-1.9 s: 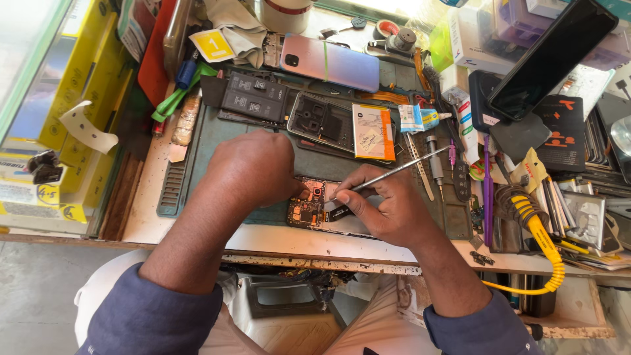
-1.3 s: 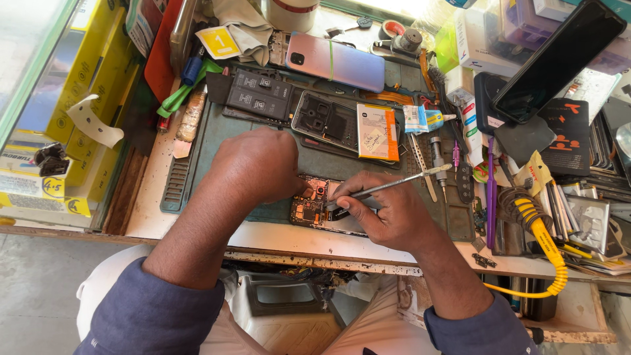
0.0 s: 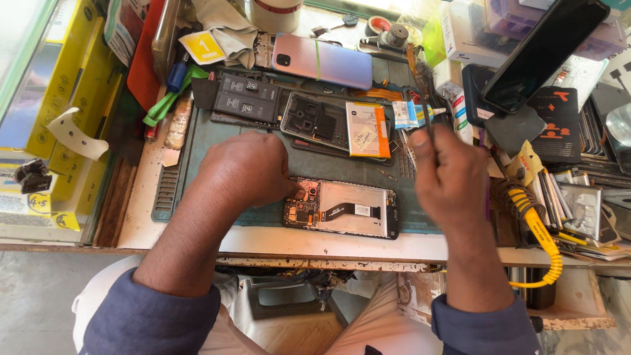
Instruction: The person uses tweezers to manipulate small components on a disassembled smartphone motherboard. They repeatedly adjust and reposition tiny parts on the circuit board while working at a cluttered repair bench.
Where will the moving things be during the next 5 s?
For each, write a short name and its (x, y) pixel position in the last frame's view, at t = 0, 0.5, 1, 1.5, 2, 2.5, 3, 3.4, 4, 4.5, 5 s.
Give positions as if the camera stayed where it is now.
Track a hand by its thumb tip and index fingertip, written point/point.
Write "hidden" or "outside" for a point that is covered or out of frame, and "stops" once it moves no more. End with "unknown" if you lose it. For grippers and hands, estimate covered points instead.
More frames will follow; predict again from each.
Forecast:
thin metal pry tool: (429, 130) (423, 142) (417, 152) (413, 161) stops
perforated metal tweezers: (408, 153) (408, 153) (408, 150) (453, 188) (360, 180) (357, 198) stops
left hand: (295, 192)/(277, 175) (297, 193)/(276, 173) (293, 192)/(270, 170) (287, 192)/(269, 170) (290, 195)/(264, 163) (289, 196)/(265, 169) (287, 196)/(265, 172) (289, 195)/(268, 170) (290, 196)/(268, 169) (288, 197)/(271, 176) (289, 198)/(270, 175)
right hand: (417, 137)/(413, 145) (430, 154)/(434, 135) (408, 158)/(421, 157) (458, 156)/(445, 142) (350, 189)/(336, 180) (333, 206)/(332, 199) (328, 206)/(328, 201) (328, 205)/(328, 199) (329, 206)/(331, 203) stops

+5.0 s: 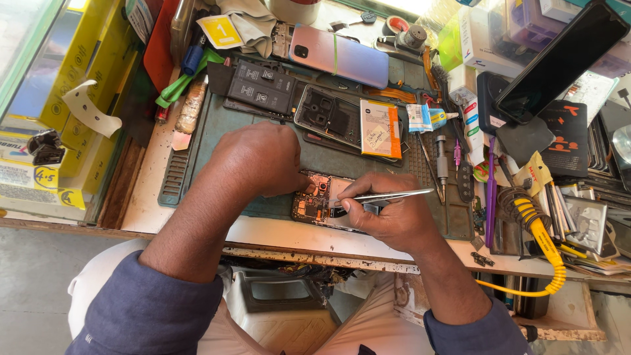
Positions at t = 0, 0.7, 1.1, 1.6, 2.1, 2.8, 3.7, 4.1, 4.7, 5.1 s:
perforated metal tweezers: (383, 196) (384, 192) (385, 192) (386, 192) (385, 192) (386, 192) (585, 110) (584, 98) (580, 99) (578, 97)
black smartphone: (562, 61) (562, 61) (562, 61) (562, 61) (562, 61) (562, 61) (582, 67) (575, 67) (577, 67) (582, 61)
left hand: (304, 189)/(285, 164) (304, 186)/(288, 168) (302, 185)/(288, 170) (305, 186)/(289, 167) (304, 187)/(289, 169) (305, 187)/(290, 170) (311, 188)/(296, 170) (313, 188)/(296, 166) (313, 186)/(298, 169) (312, 189)/(298, 174)
right hand: (345, 204)/(348, 200) (348, 202)/(349, 200) (346, 201)/(351, 197) (347, 198)/(352, 194) (345, 200)/(351, 197) (346, 198)/(352, 195) (547, 80)/(606, 74) (539, 87)/(608, 84) (533, 85)/(603, 85) (532, 86)/(601, 82)

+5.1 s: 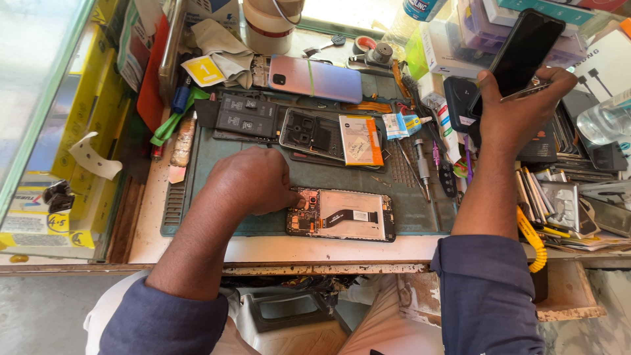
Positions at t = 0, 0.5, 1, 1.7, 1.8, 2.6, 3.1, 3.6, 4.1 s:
perforated metal tweezers: (524, 93) (525, 91) (408, 134) (364, 187) (365, 186) (366, 183) (362, 183) stops
black smartphone: (519, 62) (521, 69) (509, 72) stops
right hand: (483, 88)/(540, 77) (488, 83)/(541, 70) (387, 123)/(394, 111) (333, 189)/(323, 176) (332, 190)/(323, 177) (332, 189)/(326, 182) (331, 191)/(328, 185) stops

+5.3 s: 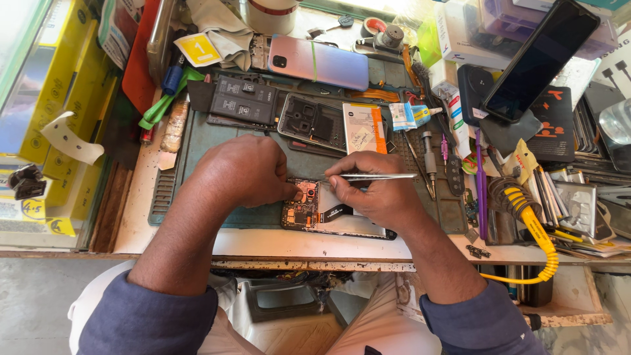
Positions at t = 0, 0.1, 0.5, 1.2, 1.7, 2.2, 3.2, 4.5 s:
perforated metal tweezers: (368, 177) (374, 172) (397, 156) (373, 185) (400, 198) (422, 198) (394, 192) (375, 198)
left hand: (293, 198)/(274, 187) (294, 199)/(272, 188) (292, 199)/(275, 187) (297, 196)/(305, 173) (304, 187)/(335, 184) (302, 184)/(346, 184) (304, 184)/(346, 185) (303, 196)/(324, 182)
right hand: (332, 182)/(331, 174) (335, 176)/(334, 172) (358, 155)/(353, 150) (351, 190)/(347, 179) (376, 202)/(374, 190) (404, 200)/(401, 191) (373, 189)/(379, 179) (345, 188)/(364, 175)

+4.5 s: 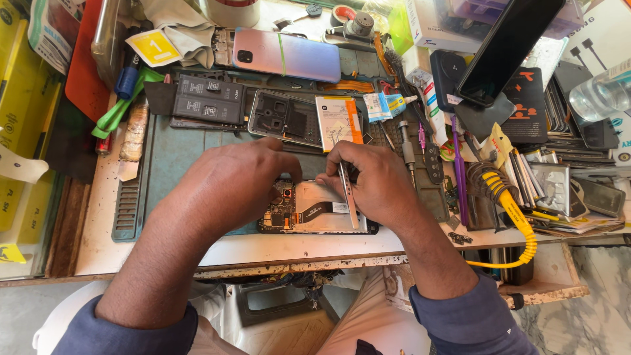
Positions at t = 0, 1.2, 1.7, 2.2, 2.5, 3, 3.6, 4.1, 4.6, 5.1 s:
perforated metal tweezers: (348, 191) (386, 187) (377, 190) (374, 189) (378, 186) (375, 183) (405, 134) (414, 149) (401, 153) (402, 153)
left hand: (273, 196)/(294, 179) (281, 180)/(311, 175) (287, 186)/(306, 181) (288, 185)/(305, 182) (304, 187)/(298, 186) (321, 184)/(351, 182) stops
right hand: (317, 184)/(335, 169) (366, 181)/(377, 170) (352, 183)/(364, 172) (352, 180)/(364, 171) (357, 183)/(370, 169) (362, 176)/(367, 163) (381, 145)/(383, 154) (379, 160)/(376, 160) (368, 170)/(366, 169) (369, 172)/(367, 171)

